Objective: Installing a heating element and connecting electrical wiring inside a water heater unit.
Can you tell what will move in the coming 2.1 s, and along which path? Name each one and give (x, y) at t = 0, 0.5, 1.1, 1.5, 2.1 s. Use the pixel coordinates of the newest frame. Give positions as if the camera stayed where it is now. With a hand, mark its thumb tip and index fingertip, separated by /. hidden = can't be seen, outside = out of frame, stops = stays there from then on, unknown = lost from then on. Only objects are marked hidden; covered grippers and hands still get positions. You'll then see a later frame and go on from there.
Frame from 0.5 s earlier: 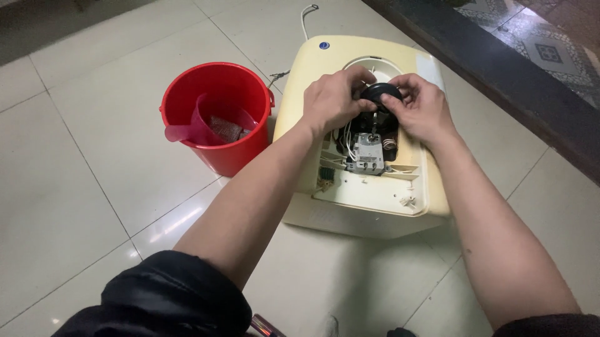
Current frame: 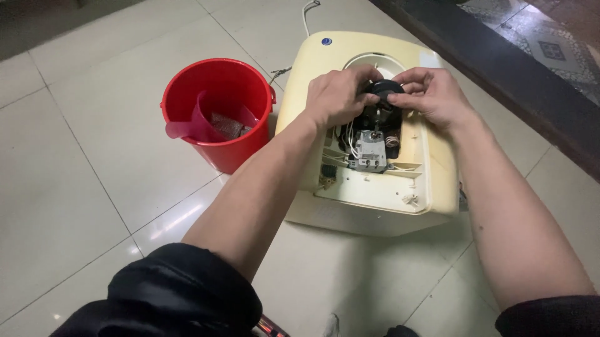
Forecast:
left hand: (374, 98)/(378, 81) (378, 94)/(376, 79) (388, 114)/(369, 96) (368, 113)/(370, 109) (374, 94)/(366, 93)
right hand: (388, 103)/(393, 83) (397, 101)/(395, 88) (399, 82)/(399, 84) stops

